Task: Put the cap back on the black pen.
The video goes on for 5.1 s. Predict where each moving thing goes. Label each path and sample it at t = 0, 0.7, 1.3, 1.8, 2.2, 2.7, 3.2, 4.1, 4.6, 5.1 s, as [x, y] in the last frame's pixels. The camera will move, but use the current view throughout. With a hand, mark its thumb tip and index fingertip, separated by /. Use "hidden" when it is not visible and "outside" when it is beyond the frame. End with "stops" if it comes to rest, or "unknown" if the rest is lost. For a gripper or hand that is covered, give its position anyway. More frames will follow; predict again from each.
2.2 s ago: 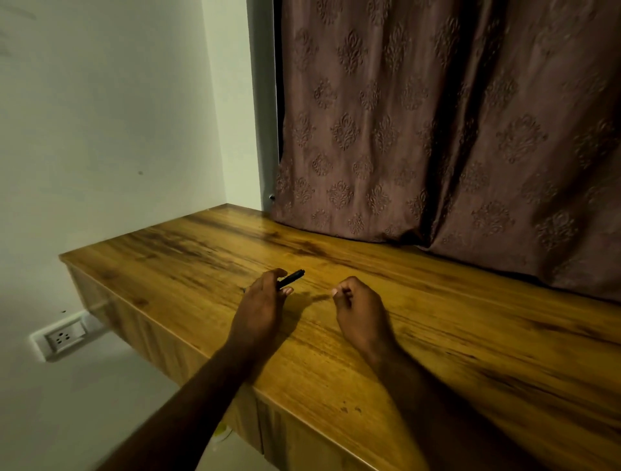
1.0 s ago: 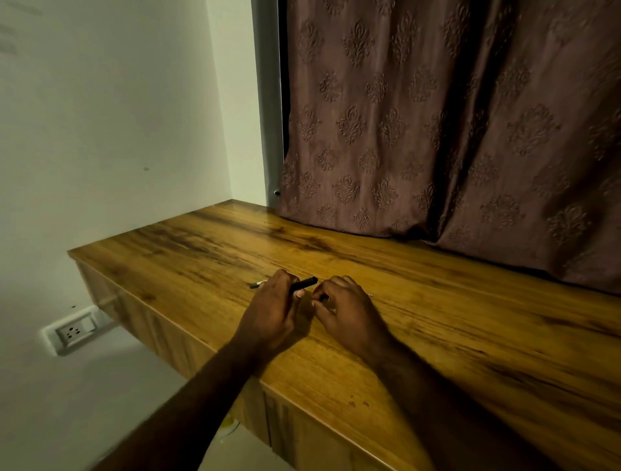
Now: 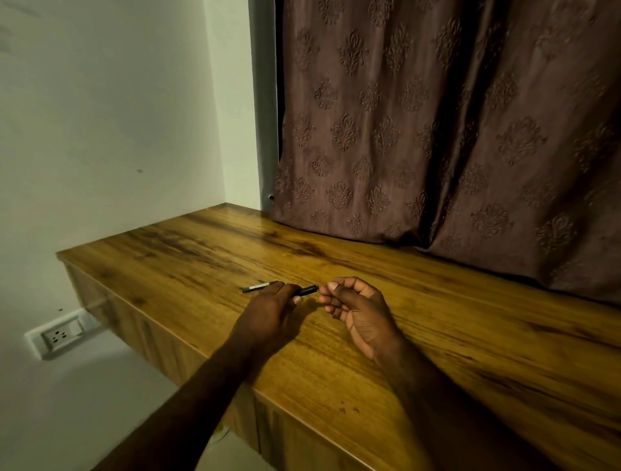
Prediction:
right hand: [330, 285]/[327, 283] [321, 293]/[320, 292] [327, 296]/[321, 289] [335, 290]/[333, 279] [330, 294]/[324, 287] [331, 293]/[323, 287] [374, 294]/[367, 290] [341, 288]/[338, 281] [329, 289]/[325, 286] [329, 291]/[325, 287]

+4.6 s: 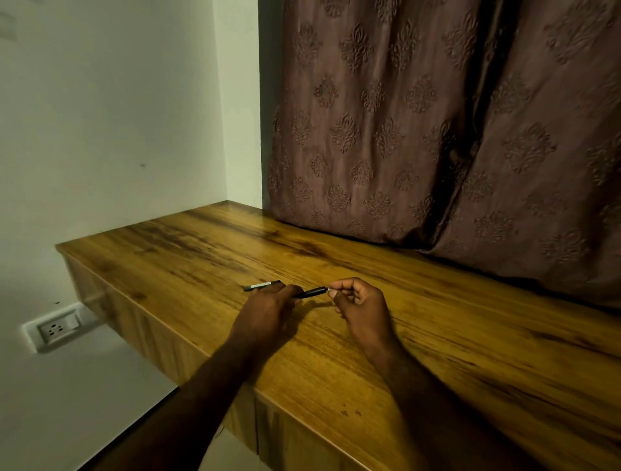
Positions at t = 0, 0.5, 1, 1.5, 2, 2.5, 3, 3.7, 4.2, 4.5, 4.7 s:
small black pen cap: hidden hidden hidden hidden hidden [351, 296] [334, 294] [332, 293] [329, 295] [329, 294] [331, 290]
left hand: [300, 301]/[305, 295] [305, 300]/[307, 295] [309, 298]/[306, 296] [303, 304]/[305, 297] [304, 301]/[306, 298] [301, 300]/[304, 297] [305, 300]/[303, 299] [302, 304]/[302, 298] [302, 305]/[304, 298] [302, 305]/[306, 297] [313, 303]/[308, 295]
right hand: [332, 290]/[328, 287] [332, 293]/[328, 288] [331, 295]/[326, 292] [333, 294]/[330, 292] [331, 288]/[328, 299] [347, 299]/[346, 287] [339, 296]/[335, 290] [338, 294]/[334, 289] [335, 295]/[332, 291] [331, 288]/[328, 295] [331, 280]/[329, 298]

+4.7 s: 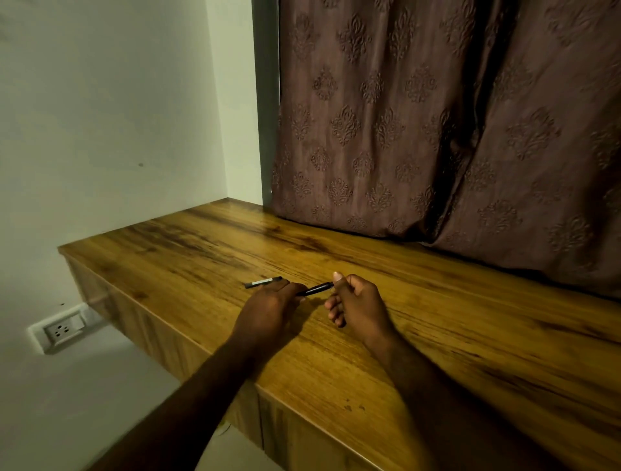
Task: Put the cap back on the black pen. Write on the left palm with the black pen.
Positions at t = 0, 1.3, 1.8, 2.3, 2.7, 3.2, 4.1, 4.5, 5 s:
black pen: [309, 291] [352, 252] [345, 258] stops
left hand: [314, 298]/[310, 291] [277, 272]/[308, 294] [278, 272]/[310, 299] [281, 272]/[312, 301] stops
right hand: [332, 274]/[330, 292] [385, 215]/[358, 243] [369, 219]/[354, 251] [364, 218]/[349, 251] [364, 219]/[349, 251] [367, 218]/[351, 250] [372, 217]/[351, 250] [368, 220]/[351, 250] [366, 220]/[350, 251]

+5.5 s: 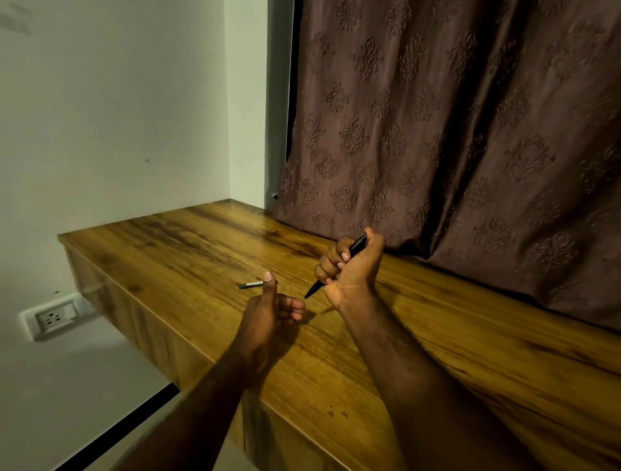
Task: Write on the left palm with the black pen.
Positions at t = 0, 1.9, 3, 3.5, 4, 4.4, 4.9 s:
black pen: [337, 266] [341, 255] hidden hidden [343, 253] stops
left hand: [269, 274]/[303, 309] [240, 294]/[296, 284] [238, 291]/[303, 285] stops
right hand: [365, 229]/[346, 258] [383, 218]/[349, 242] unknown

